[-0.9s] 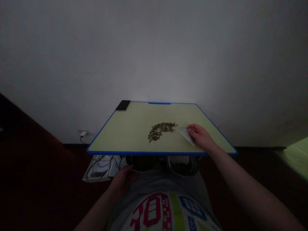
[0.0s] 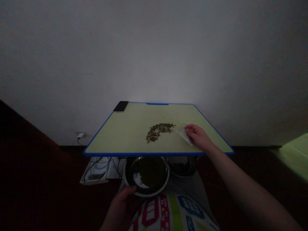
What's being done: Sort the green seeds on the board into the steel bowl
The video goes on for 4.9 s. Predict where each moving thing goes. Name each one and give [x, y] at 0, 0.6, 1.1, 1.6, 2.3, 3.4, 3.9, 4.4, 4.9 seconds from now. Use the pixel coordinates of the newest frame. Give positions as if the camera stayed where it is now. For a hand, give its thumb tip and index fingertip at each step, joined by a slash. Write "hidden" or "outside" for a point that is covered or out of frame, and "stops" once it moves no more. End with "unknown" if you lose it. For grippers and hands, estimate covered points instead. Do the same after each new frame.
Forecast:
clear plastic triangle ruler: [183, 134] [178, 129] [176, 129] [175, 130] [176, 130] [176, 130] [175, 130] [174, 130] [172, 131]
right hand: [184, 130]/[185, 130] [177, 126]/[177, 127] [179, 129]/[177, 129] [178, 130]/[176, 129] [178, 129]/[176, 129] [179, 130]/[176, 129] [177, 129]/[174, 129] [176, 130]/[174, 128] [174, 130]/[172, 129]

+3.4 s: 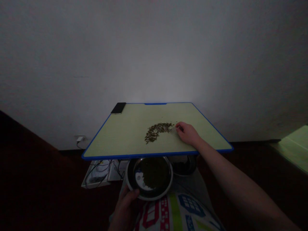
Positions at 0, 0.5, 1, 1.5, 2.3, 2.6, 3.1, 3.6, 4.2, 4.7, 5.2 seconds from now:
clear plastic triangle ruler: [174, 130] [173, 129] [173, 129] [171, 131] [166, 130] [164, 128] [164, 132] [160, 135] [162, 139] [160, 138] [156, 139]
left hand: [140, 188]/[137, 171] [140, 188]/[139, 172] [141, 189]/[139, 172] [141, 188]/[139, 173] [141, 189]/[141, 174] [141, 188]/[141, 174] [142, 188]/[141, 173] [142, 189]/[141, 174] [141, 190]/[141, 175] stops
right hand: [177, 129]/[175, 128] [176, 129]/[173, 128] [175, 129]/[173, 128] [173, 129]/[170, 128] [170, 129]/[168, 128] [166, 127]/[165, 128] [167, 131]/[164, 129] [163, 134]/[161, 133] [165, 137]/[163, 135] [163, 135]/[162, 134] [158, 137]/[156, 136]

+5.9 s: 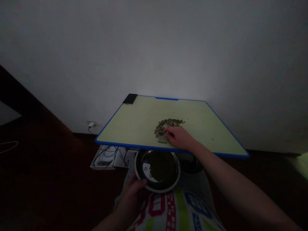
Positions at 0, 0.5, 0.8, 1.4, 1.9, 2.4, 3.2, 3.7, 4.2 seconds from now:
clear plastic triangle ruler: [163, 136] [162, 139] [161, 139] [161, 140] [160, 141] [161, 146] [171, 141] [166, 140] [177, 128]
right hand: [166, 135]/[163, 133] [164, 137]/[161, 136] [164, 138]/[161, 137] [163, 138]/[161, 137] [163, 138]/[161, 137] [163, 146]/[160, 145] [173, 138]/[171, 138] [169, 138]/[167, 136] [182, 127]/[179, 126]

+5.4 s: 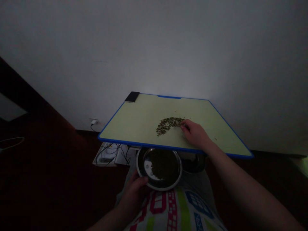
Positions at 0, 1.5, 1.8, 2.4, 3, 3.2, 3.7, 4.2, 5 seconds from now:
clear plastic triangle ruler: [179, 127] [185, 130] [184, 127] [180, 124] [175, 126] [175, 128] [184, 130] [181, 131] [175, 129]
right hand: [182, 126]/[179, 125] [189, 128]/[187, 128] [187, 125]/[186, 124] [183, 122]/[181, 121] [178, 124]/[175, 123] [178, 125]/[174, 124] [187, 127]/[184, 126] [185, 130]/[181, 129] [180, 128]/[177, 126]

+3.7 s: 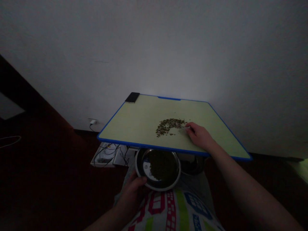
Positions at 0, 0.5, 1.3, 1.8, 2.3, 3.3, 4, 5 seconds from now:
clear plastic triangle ruler: [183, 131] [180, 132] [174, 130] [170, 133] [173, 130] [172, 134] stops
right hand: [186, 129]/[184, 127] [184, 131]/[180, 130] [180, 129]/[176, 127] [174, 132]/[171, 131] [176, 128]/[173, 127] [176, 132]/[173, 130] [175, 129]/[172, 128] [174, 132]/[171, 131]

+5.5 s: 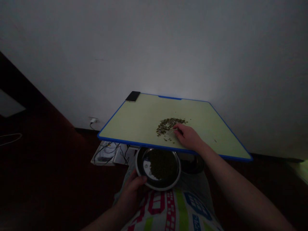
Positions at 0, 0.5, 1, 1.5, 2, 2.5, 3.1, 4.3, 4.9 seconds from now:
clear plastic triangle ruler: [171, 133] [167, 136] [178, 135] [163, 139] [166, 140] [172, 133] [170, 134] [166, 134] [165, 134]
right hand: [175, 131]/[172, 130] [170, 133]/[167, 132] [181, 134]/[178, 133] [167, 136]/[165, 136] [170, 138]/[167, 138] [175, 131]/[173, 130] [173, 131]/[170, 130] [169, 130]/[166, 129] [168, 132]/[166, 130]

